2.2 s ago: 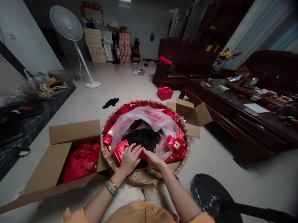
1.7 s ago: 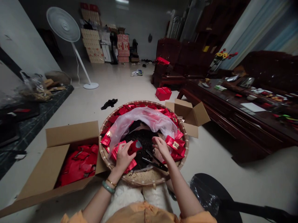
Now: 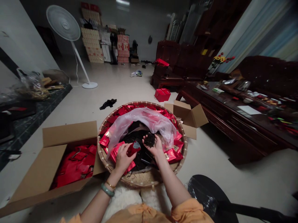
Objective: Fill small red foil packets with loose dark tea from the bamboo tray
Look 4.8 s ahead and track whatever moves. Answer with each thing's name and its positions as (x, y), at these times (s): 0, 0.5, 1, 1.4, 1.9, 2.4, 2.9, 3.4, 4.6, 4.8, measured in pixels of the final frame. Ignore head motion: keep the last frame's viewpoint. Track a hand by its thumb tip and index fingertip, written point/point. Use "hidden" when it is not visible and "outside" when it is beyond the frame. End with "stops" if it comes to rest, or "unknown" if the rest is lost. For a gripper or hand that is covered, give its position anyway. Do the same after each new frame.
right hand: (154, 135)/(150, 134) (152, 134)/(151, 132) (155, 130)/(151, 129) (154, 130)/(148, 131) (152, 132)/(145, 133) (147, 133)/(139, 136) (145, 136)/(140, 136) (138, 144)/(135, 141) (135, 150)/(133, 145) (135, 150)/(134, 147)

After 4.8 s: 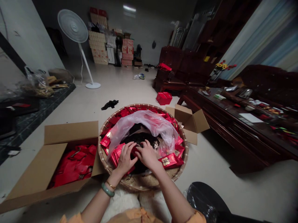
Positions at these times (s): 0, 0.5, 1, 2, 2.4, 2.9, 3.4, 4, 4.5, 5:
red foil packet: (134, 151) (135, 153) (135, 151) (138, 151) (138, 152) (138, 150) (139, 155) (138, 164) (138, 160) (134, 158)
left hand: (135, 154)/(136, 144) (133, 154)/(133, 152) (135, 151)/(131, 149) (137, 152)/(138, 151) (139, 148)/(139, 147) (135, 149)/(136, 148) (136, 146)/(138, 140) (140, 146)/(138, 150) (139, 148)/(142, 149) (139, 153)/(139, 149)
right hand: (136, 152)/(135, 149) (136, 155)/(138, 153) (137, 154)/(140, 150) (139, 153)/(142, 150) (138, 154)/(141, 149) (139, 149)/(142, 147) (141, 145)/(141, 144) (140, 147)/(142, 149) (143, 145)/(145, 148) (147, 156)/(147, 149)

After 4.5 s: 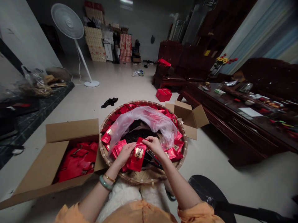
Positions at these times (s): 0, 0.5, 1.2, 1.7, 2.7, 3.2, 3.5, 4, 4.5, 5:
red foil packet: (138, 155) (134, 153) (134, 154) (135, 162) (136, 160) (136, 161) (134, 163) (133, 166) (132, 165) (137, 168)
black handheld heat sealer: (153, 161) (153, 161) (157, 147) (146, 149) (147, 147) (147, 148) (146, 148) (146, 152) (155, 146) (157, 156)
left hand: (138, 143)/(141, 145) (139, 148)/(138, 145) (140, 154)/(139, 149) (143, 161)/(143, 156) (140, 155)/(142, 159) (142, 161)/(141, 157) (137, 151)/(142, 159) (137, 150)/(142, 158) (138, 151)/(136, 148) (138, 150)/(139, 152)
right hand: (142, 140)/(144, 143) (147, 151)/(147, 144) (154, 150)/(154, 144) (145, 150)/(143, 148) (146, 147)/(145, 145) (147, 150)/(145, 147) (146, 150)/(144, 149) (144, 152)/(144, 153) (152, 148)/(155, 144) (142, 151)/(142, 152)

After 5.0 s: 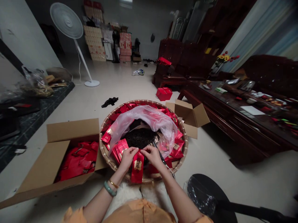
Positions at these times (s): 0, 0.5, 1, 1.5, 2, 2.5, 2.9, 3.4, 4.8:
red foil packet: (137, 167) (168, 136) (174, 138) (180, 141) stops
red foil packet: hidden (128, 155) (127, 154) (128, 154) (138, 157) (139, 158) (139, 159) (138, 156) (139, 160)
left hand: (139, 149)/(139, 151) (128, 144)/(130, 142) (126, 155)/(125, 144) (124, 146)/(124, 141) (137, 159)/(137, 162) (139, 155)/(138, 160) (140, 155)/(138, 162) (135, 150)/(138, 151) (136, 157)/(138, 158)
right hand: (142, 150)/(142, 151) (176, 140)/(176, 142) (175, 140)/(174, 138) (139, 156)/(140, 150) (147, 149)/(146, 143) (146, 150)/(145, 143) (144, 150)/(144, 149) (146, 151)/(146, 151) (146, 155)/(140, 163)

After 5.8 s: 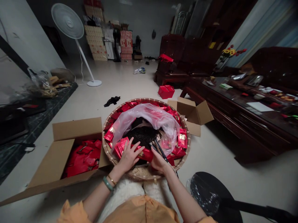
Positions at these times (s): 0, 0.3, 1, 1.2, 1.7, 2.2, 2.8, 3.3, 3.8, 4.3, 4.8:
red foil packet: (145, 154) (145, 156) (133, 145) (132, 144) (130, 143) (131, 144) (130, 144) (131, 144) (136, 144) stops
handful of dark tea leaves: hidden hidden hidden hidden hidden hidden (145, 143) (146, 140) (150, 135) (147, 135) (144, 137)
left hand: (137, 156)/(145, 147) (142, 159)/(147, 150) (133, 148)/(133, 138) (133, 147)/(132, 137) (131, 145)/(129, 137) (132, 146)/(130, 138) (132, 145)/(129, 137) (133, 146)/(131, 138) (138, 146)/(136, 138) (141, 146)/(139, 136) (140, 146)/(138, 136)
right hand: (149, 146)/(141, 151) (148, 146)/(139, 152) (151, 149)/(150, 150) (148, 149)/(150, 140) (141, 153)/(139, 137) (141, 151)/(139, 140) (147, 139)/(144, 139) (149, 136)/(147, 134) (154, 131)/(151, 129) (153, 129)/(149, 128) (154, 129)/(146, 128)

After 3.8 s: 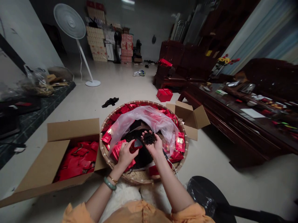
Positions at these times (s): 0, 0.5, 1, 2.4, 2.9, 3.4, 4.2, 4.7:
red foil packet: (135, 146) (138, 146) (137, 146) (136, 148) (134, 150) (136, 151) (135, 152) (134, 161)
left hand: (137, 149)/(135, 140) (139, 148)/(137, 139) (139, 149)/(137, 138) (138, 150)/(135, 140) (138, 151)/(134, 141) (138, 152)/(137, 147) (137, 152)/(137, 148) (137, 145)/(137, 151)
right hand: (153, 134)/(150, 132) (153, 132)/(148, 131) (153, 132)/(145, 131) (142, 146)/(139, 141) (143, 144)/(141, 138) (144, 141)/(142, 139) (145, 141)/(144, 136) (139, 146)/(139, 147)

